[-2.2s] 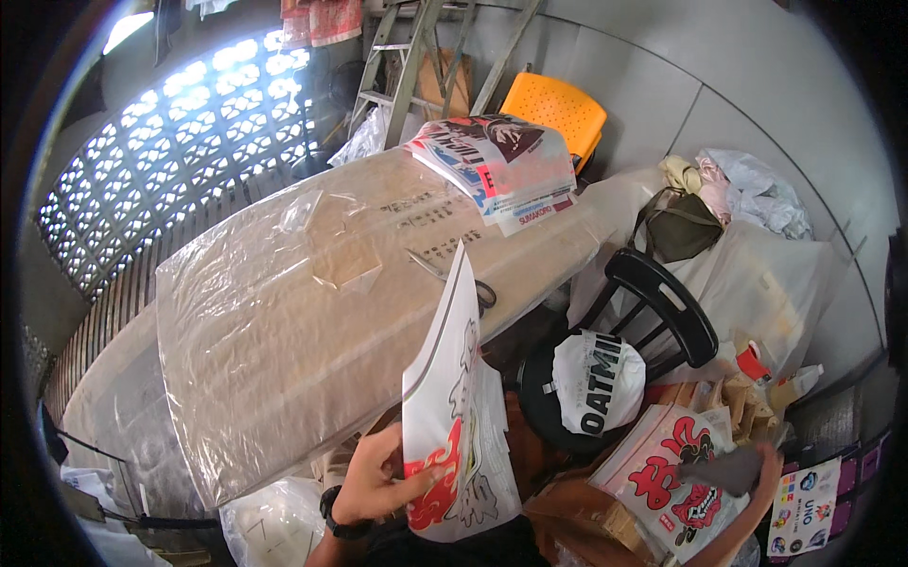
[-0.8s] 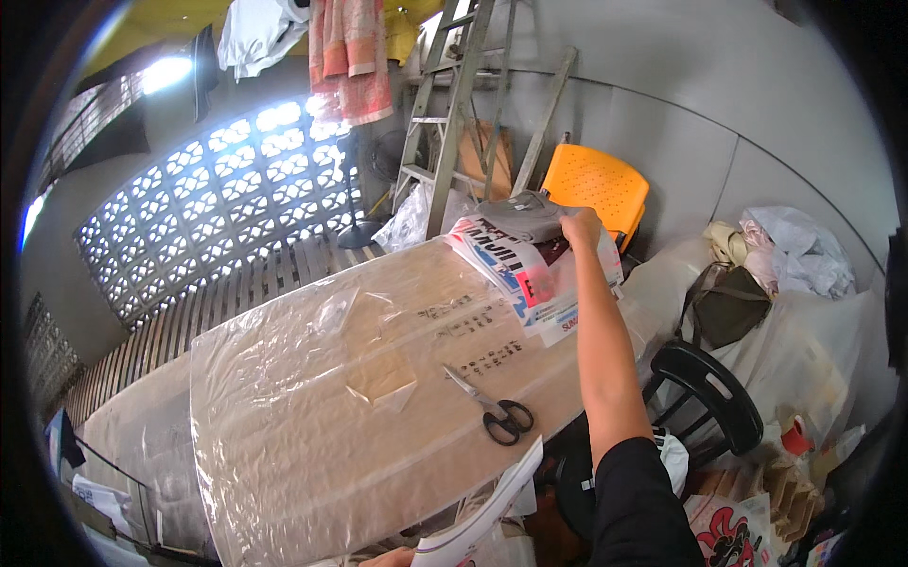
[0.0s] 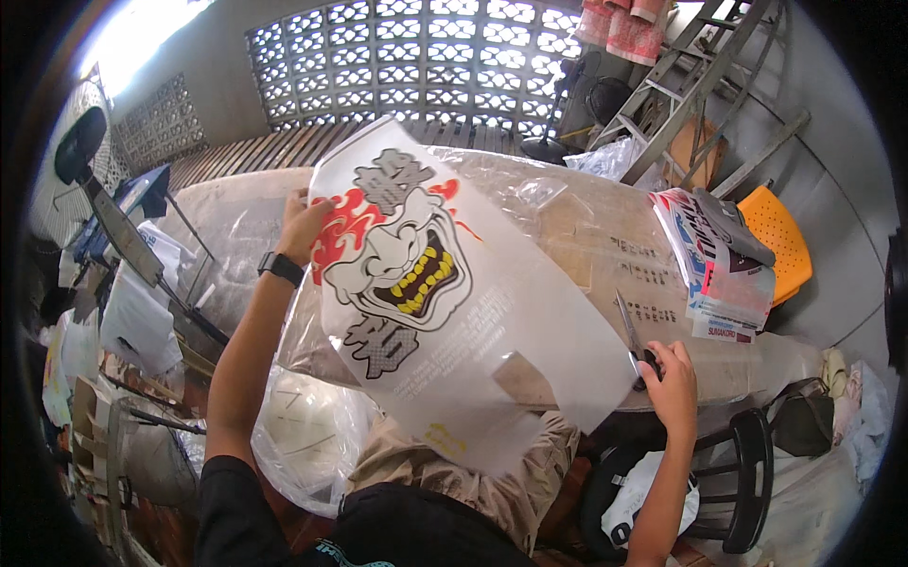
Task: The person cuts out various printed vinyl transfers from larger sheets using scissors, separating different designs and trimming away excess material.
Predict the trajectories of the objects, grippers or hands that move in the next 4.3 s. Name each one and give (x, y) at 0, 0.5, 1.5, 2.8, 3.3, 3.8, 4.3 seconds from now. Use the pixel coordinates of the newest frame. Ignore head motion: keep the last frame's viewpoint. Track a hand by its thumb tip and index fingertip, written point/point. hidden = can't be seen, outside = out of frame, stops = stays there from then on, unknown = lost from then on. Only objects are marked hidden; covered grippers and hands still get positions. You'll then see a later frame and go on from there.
black-handled scissors: (637, 353) (652, 352) (693, 425) (466, 459) (459, 446) stops
demon mask transfer sheet: (426, 291) (420, 287) (393, 269) (389, 290) stops
left hand: (333, 200)/(319, 191) (370, 382)/(376, 311) (271, 178)/(284, 160) (443, 363)/(427, 315) (439, 362)/(427, 319) (440, 361)/(425, 319) (454, 383)/(425, 318)
right hand: (637, 371)/(647, 351) (652, 365)/(656, 356) (677, 432)/(693, 414) (457, 491)/(450, 479) (440, 466)/(446, 459) (434, 467)/(445, 457) (432, 471)/(447, 458)

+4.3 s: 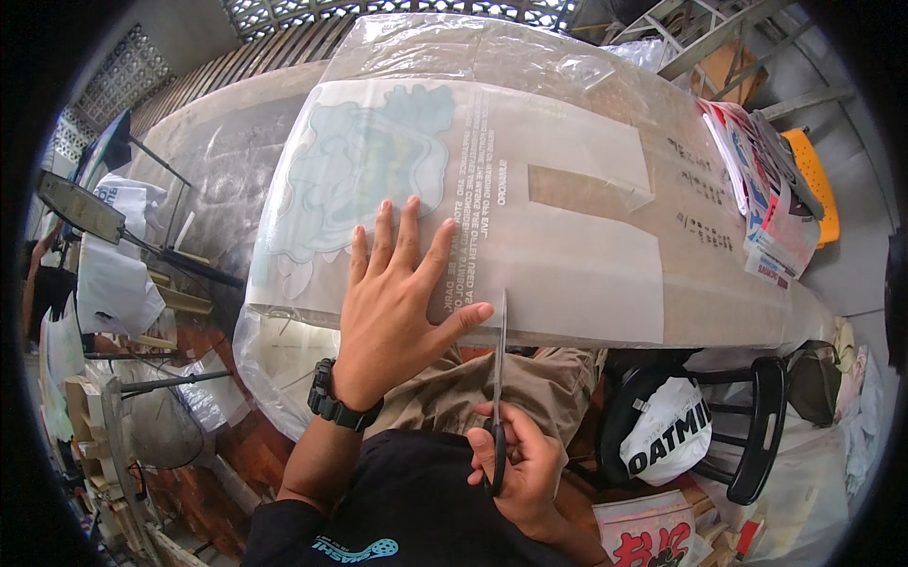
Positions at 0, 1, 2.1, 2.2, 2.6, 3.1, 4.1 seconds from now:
black-handled scissors: (497, 405) (504, 368) (512, 306) (512, 302) (516, 289) (517, 262) (514, 150)
right hand: (465, 433)/(479, 407) (476, 393)/(511, 341) (489, 317)/(516, 283) (489, 310)/(516, 279) (491, 291)/(516, 267) (495, 262)/(517, 242) (495, 136)/(516, 143)

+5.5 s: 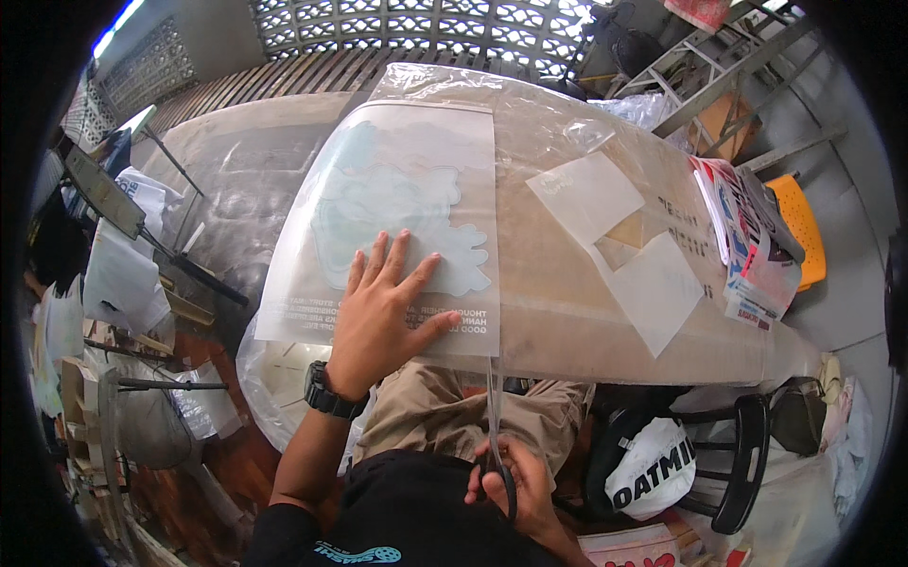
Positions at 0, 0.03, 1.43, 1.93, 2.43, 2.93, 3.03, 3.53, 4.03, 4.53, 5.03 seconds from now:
black-handled scissors: (495, 439) (494, 438) (488, 432) (492, 411) (493, 384) (493, 347) (493, 337) (493, 291) (497, 251) (499, 219) (500, 192)
right hand: (479, 476)/(477, 456) (478, 471)/(475, 450) (464, 453)/(476, 426) (470, 428)/(496, 384) (473, 399)/(497, 360) (476, 355)/(493, 326) (476, 343)/(492, 317) (475, 292)/(492, 274) (476, 249)/(494, 239) (481, 221)/(498, 217) (484, 189)/(500, 189)

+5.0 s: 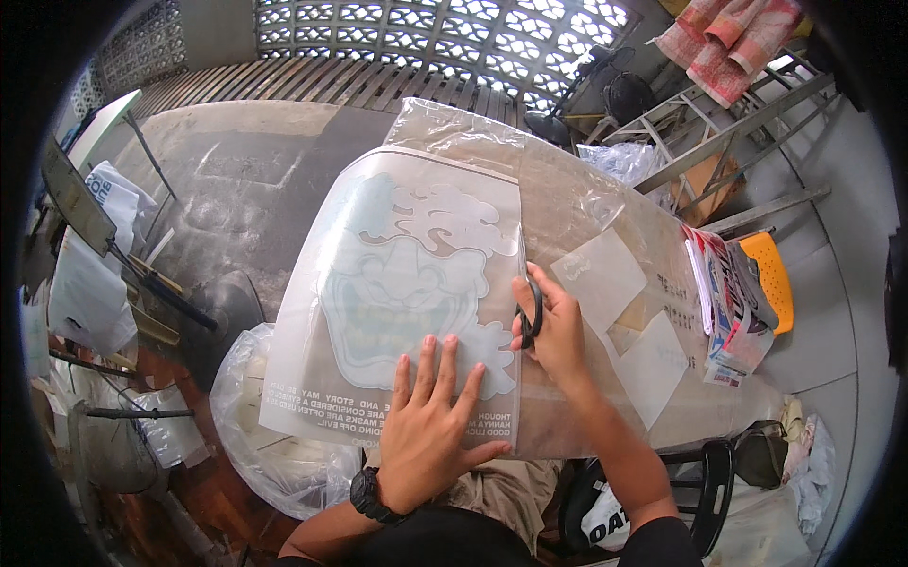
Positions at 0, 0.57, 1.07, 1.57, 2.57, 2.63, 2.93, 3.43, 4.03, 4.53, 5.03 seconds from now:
black-handled scissors: (526, 276) (530, 209) (501, 393) (635, 387) (502, 482) (502, 482) (503, 484) (503, 486) (512, 446) (517, 405) (515, 364)
left hand: (503, 446)/(478, 369) (505, 449)/(477, 373) (498, 446)/(480, 375) (381, 386)/(389, 343) (483, 410)/(463, 348) (484, 411)/(463, 349) (489, 418)/(464, 350) stops
right hand: (517, 278)/(520, 267) (520, 195)/(523, 197) (525, 402)/(508, 371) (626, 419)/(640, 385) (488, 503)/(480, 493) (488, 503)/(480, 493) (488, 505)/(480, 493) (486, 509)/(494, 472) (495, 464)/(509, 422) (503, 419)/(510, 386) (504, 375)/(508, 350)

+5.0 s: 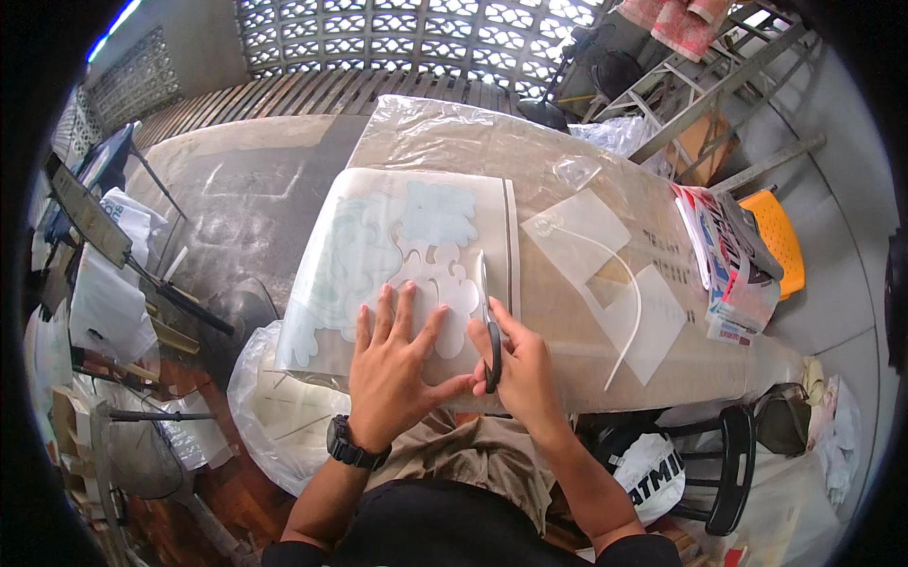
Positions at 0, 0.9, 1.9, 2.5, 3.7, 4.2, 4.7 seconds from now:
black-handled scissors: (488, 318) (488, 222) (506, 464) (489, 450) (484, 452) (487, 421) (491, 382)
left hand: (468, 378)/(440, 309) (473, 383)/(443, 311) (412, 335)/(400, 276) (465, 364)/(435, 302) (470, 376)/(433, 305) stops
right hand: (471, 324)/(485, 307) (471, 212)/(488, 208) (493, 493)/(489, 475) (473, 469)/(468, 459) (462, 474)/(466, 455) (465, 441)/(488, 391) (473, 391)/(489, 357)

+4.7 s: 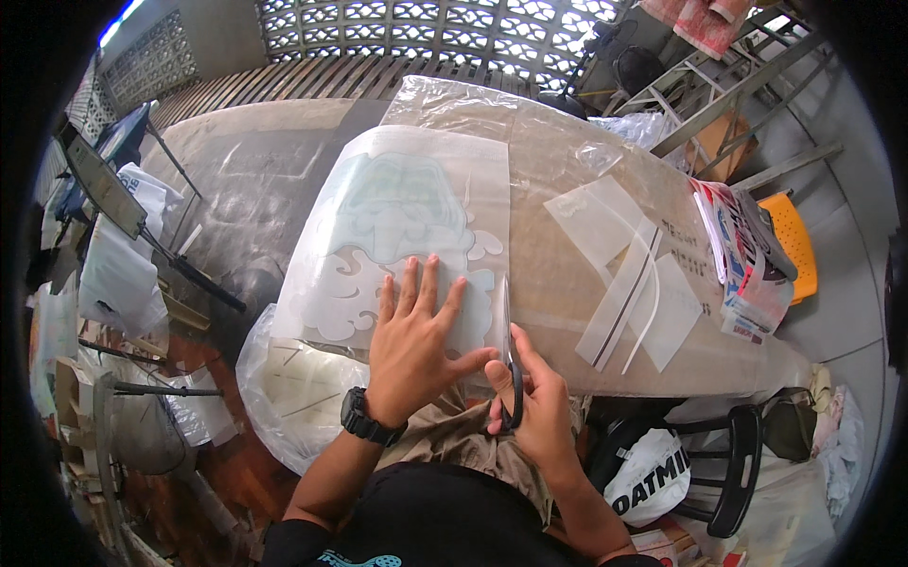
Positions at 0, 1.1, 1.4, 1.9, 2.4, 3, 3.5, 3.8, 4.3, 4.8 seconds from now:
black-handled scissors: (509, 357) (509, 270) (509, 239) (505, 202) (537, 194) (526, 366) (669, 375) (690, 425) (696, 430) (648, 281)
demon mask transfer sheet: (400, 238) (400, 238) (400, 238) (400, 238) (400, 238) (418, 208) (464, 219) stops
angular translucent film offcut: (664, 310) (664, 310) (664, 310) (664, 310) (664, 310) (664, 310) (675, 311) (681, 324) (692, 329) (589, 258)
thin curled film strip: (654, 265) (654, 265) (654, 265) (654, 265) (654, 265) (654, 265) (662, 284) (668, 329) hidden hidden
film strip with black line: (619, 296) (619, 296) (619, 296) (619, 296) (619, 296) (619, 296) (664, 291) (694, 325) hidden hidden
thin straight film strip: hidden hidden hidden hidden (513, 270) (513, 270) (575, 268) (592, 267) hidden hidden
right hand: (492, 363)/(507, 334) (489, 265)/(507, 252) (487, 233)/(506, 226) (487, 193)/(507, 191) (518, 210)/(532, 184) (552, 379)/(552, 348) (649, 386)/(671, 371) (669, 422)/(688, 413) (672, 426)/(687, 418) (620, 303)/(647, 274)

